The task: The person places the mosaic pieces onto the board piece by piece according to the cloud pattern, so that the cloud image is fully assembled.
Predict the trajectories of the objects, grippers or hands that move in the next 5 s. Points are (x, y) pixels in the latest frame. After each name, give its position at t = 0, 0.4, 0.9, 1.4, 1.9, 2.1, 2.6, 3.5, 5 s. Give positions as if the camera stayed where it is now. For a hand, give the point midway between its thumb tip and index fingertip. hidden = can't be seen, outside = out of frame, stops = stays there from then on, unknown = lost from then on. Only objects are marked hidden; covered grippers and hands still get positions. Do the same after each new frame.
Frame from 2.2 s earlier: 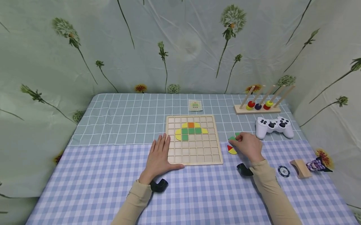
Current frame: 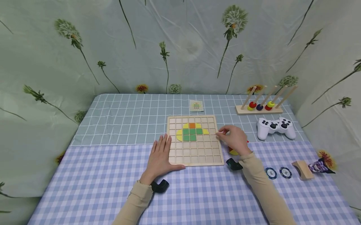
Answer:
green square tile: hidden hidden (240, 135) (230, 133) (203, 137) (200, 138) stops
yellow quarter-circle tile: (234, 153) (234, 153) (234, 153) (234, 153) hidden hidden hidden hidden (209, 137)
right hand: (217, 134) (239, 137) (240, 137) (229, 135) (203, 137) (200, 137) (201, 138) (233, 151) (210, 138)

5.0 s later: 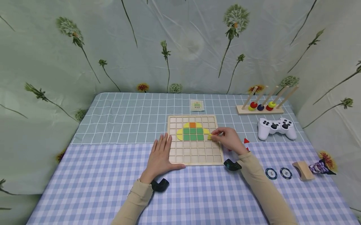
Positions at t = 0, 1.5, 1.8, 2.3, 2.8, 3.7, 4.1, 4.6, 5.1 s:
red triangle tile: (246, 141) hidden hidden (244, 140) (209, 139) (187, 146) stops
right hand: (210, 137) (226, 135) (243, 139) (242, 142) (208, 140) (185, 145) (194, 143) (224, 142) (229, 150)

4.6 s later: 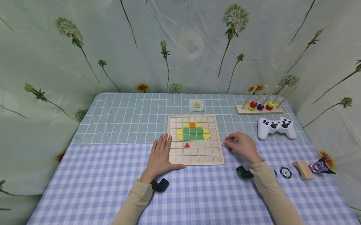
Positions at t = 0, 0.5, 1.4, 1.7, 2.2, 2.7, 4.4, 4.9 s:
red triangle tile: (231, 149) (230, 149) (202, 141) (196, 142) (193, 145) stops
red triangle tile: (246, 150) (246, 150) (246, 150) (246, 150) (246, 150) hidden (229, 142) (203, 143)
right hand: (224, 142) (229, 150) (200, 144) (193, 144) (192, 146) (223, 141) (226, 145) (201, 146)

